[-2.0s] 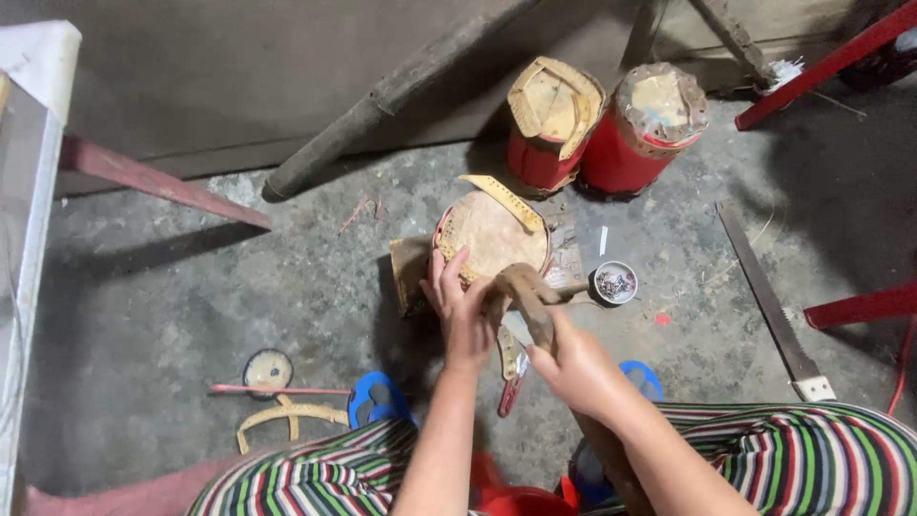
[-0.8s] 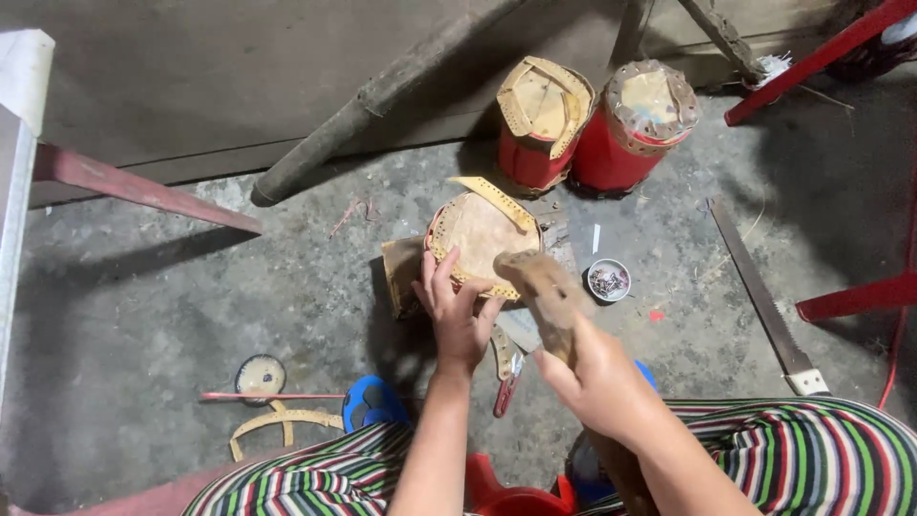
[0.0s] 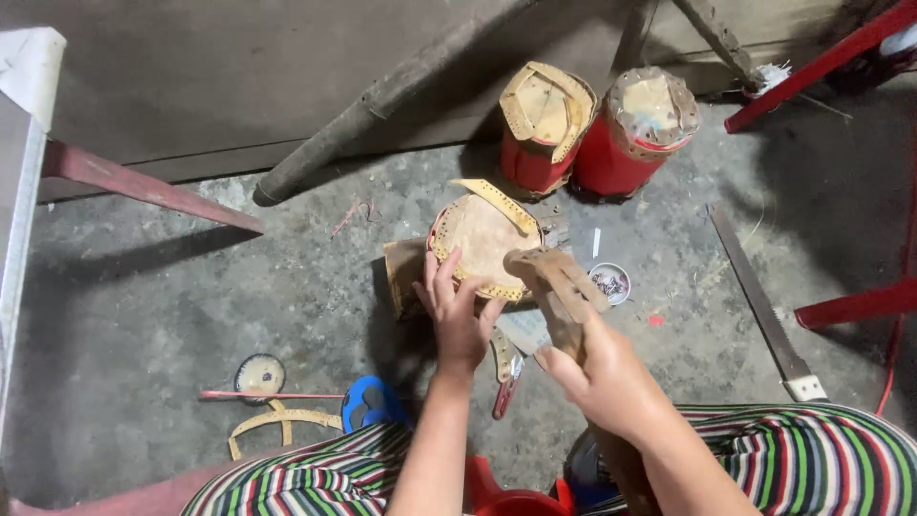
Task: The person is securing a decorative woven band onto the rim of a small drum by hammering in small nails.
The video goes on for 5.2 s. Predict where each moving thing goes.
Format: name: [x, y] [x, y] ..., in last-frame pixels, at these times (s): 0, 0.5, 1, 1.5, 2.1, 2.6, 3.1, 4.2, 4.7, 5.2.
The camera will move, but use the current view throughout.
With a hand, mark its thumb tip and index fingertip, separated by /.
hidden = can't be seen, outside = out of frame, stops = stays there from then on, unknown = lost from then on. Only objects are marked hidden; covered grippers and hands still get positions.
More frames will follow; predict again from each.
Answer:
claw hammer with wooden handle: [573, 341] [570, 338] [566, 339] [570, 338] [544, 338] [548, 343] [560, 338] [546, 341] [559, 341] [563, 344]
left hand: [501, 300]/[488, 290] [502, 301]/[492, 285] [504, 299]/[484, 269] [503, 299]/[496, 287] [504, 298]/[489, 270] [500, 292]/[493, 277] [505, 297]/[498, 284] [505, 300]/[492, 289] [503, 293]/[497, 297] [498, 298]/[491, 301]
right hand: [548, 351]/[546, 296] [542, 352]/[547, 311] [541, 353]/[538, 282] [543, 347]/[566, 355] [526, 347]/[536, 311] [532, 353]/[541, 287] [539, 347]/[548, 320] [526, 355]/[542, 317] [537, 346]/[552, 336] [539, 353]/[544, 306]

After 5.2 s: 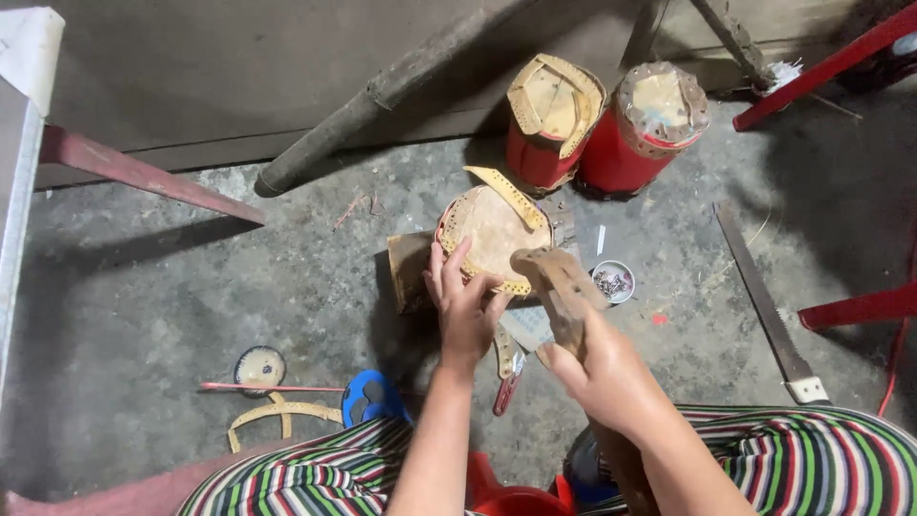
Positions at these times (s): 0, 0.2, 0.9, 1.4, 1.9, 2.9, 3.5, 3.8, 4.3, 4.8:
claw hammer with wooden handle: [573, 341] [552, 337] [572, 339] [576, 338] [572, 336] [587, 327] [554, 332] [600, 317] [568, 347] [576, 396]
left hand: [507, 293]/[500, 296] [513, 297]/[501, 285] [514, 294]/[500, 284] [511, 292]/[500, 287] [516, 296]/[498, 268] [513, 293]/[500, 290] [514, 294]/[485, 250] [521, 293]/[504, 274] [505, 283]/[459, 237] [490, 284]/[433, 252]
right hand: [549, 349]/[554, 302] [525, 347]/[545, 313] [546, 351]/[566, 335] [553, 350]/[553, 305] [539, 353]/[558, 322] [563, 334]/[597, 345] [536, 340]/[550, 294] [575, 327]/[596, 284] [561, 371]/[575, 362] [583, 263]/[589, 254]

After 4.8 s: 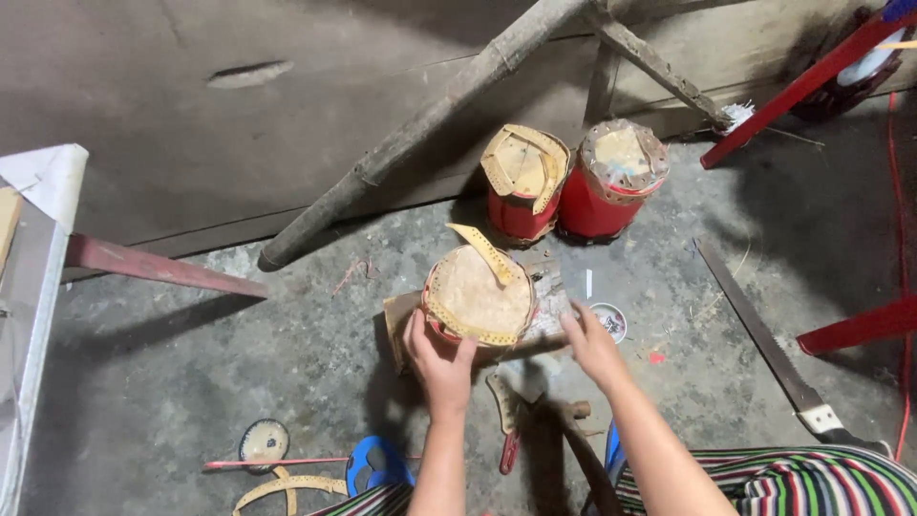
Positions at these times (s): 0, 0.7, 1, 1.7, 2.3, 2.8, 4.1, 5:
small red drum with hide top: [479, 297] [465, 304] [462, 304] [452, 291] [427, 284] [441, 289] stops
left hand: [474, 340]/[418, 314] [420, 312]/[405, 272] [421, 311]/[401, 274] [415, 288]/[400, 262] [386, 274]/[378, 254] [402, 287]/[386, 263] [415, 392]/[404, 345] [438, 448]/[435, 357]
right hand: [560, 312]/[568, 302] [487, 376]/[488, 360] [491, 303]/[532, 273] [476, 270]/[488, 236] [451, 253]/[455, 220] [471, 266]/[483, 235] [489, 269]/[494, 234] [637, 329]/[636, 302]

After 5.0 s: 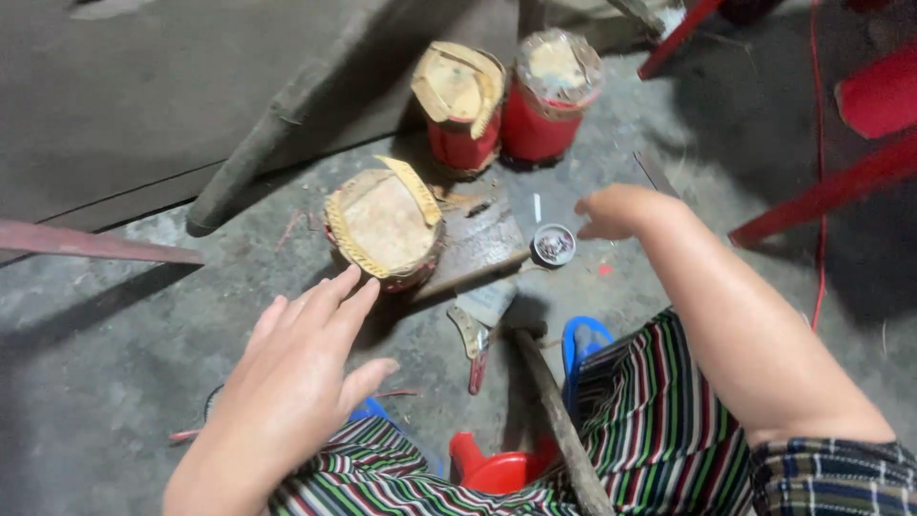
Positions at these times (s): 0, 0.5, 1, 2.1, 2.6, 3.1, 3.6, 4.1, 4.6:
tan perforated band strip: [458, 199] [458, 199] [458, 199] [458, 199] [458, 199] [433, 207] [426, 164] [455, 217] [411, 244]
left hand: [388, 369]/[373, 282] [386, 369]/[369, 296] [417, 350]/[406, 278] [456, 344]/[447, 281] [473, 366]/[473, 346] unknown
right hand: [581, 237]/[579, 213] [592, 211]/[581, 183] [585, 212]/[569, 183] [573, 274]/[571, 260] [484, 195]/[480, 195] [423, 199]/[447, 203] [434, 176]/[428, 168] [462, 216]/[458, 208] [429, 220]/[433, 220]

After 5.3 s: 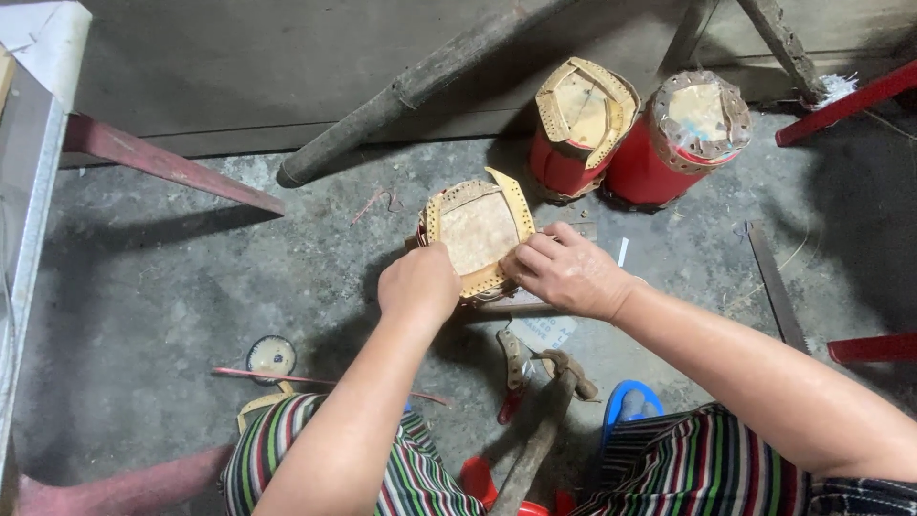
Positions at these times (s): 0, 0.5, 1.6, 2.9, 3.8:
tan perforated band strip: [483, 280] [499, 279] [510, 275] [501, 280] [500, 280]
left hand: [450, 276]/[442, 268] [482, 282]/[486, 278] [479, 285]/[481, 284] [473, 308]/[472, 286] [477, 313]/[470, 284]
right hand: [515, 270]/[517, 266] [520, 273]/[513, 266] [576, 237]/[566, 223] [632, 327]/[620, 306] [653, 315]/[639, 297]

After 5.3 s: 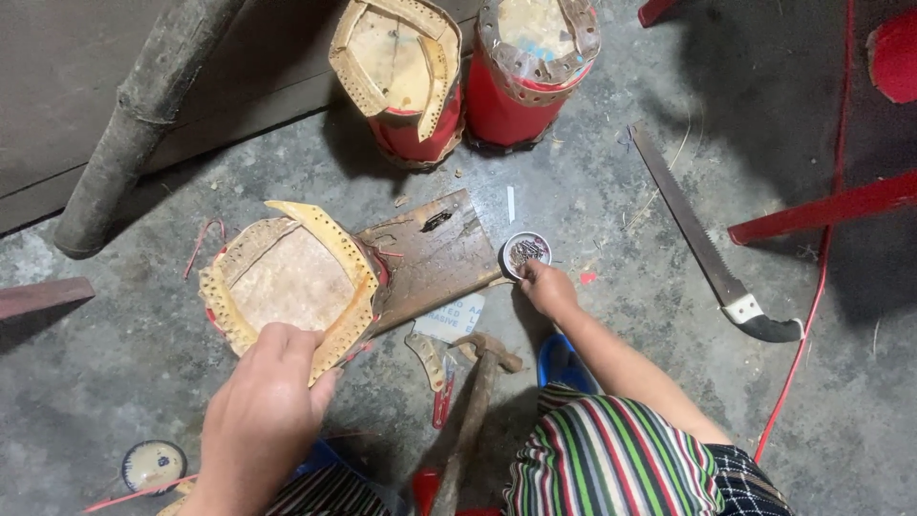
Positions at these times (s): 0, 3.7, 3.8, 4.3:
small red drum with hide top: [291, 284] hidden [326, 244] [286, 283]
tan perforated band strip: [342, 331] hidden [364, 286] [328, 333]
right hand: [524, 283]/[524, 278] [512, 293]/[494, 274] [483, 332]/[474, 307] [345, 343]/[336, 337]

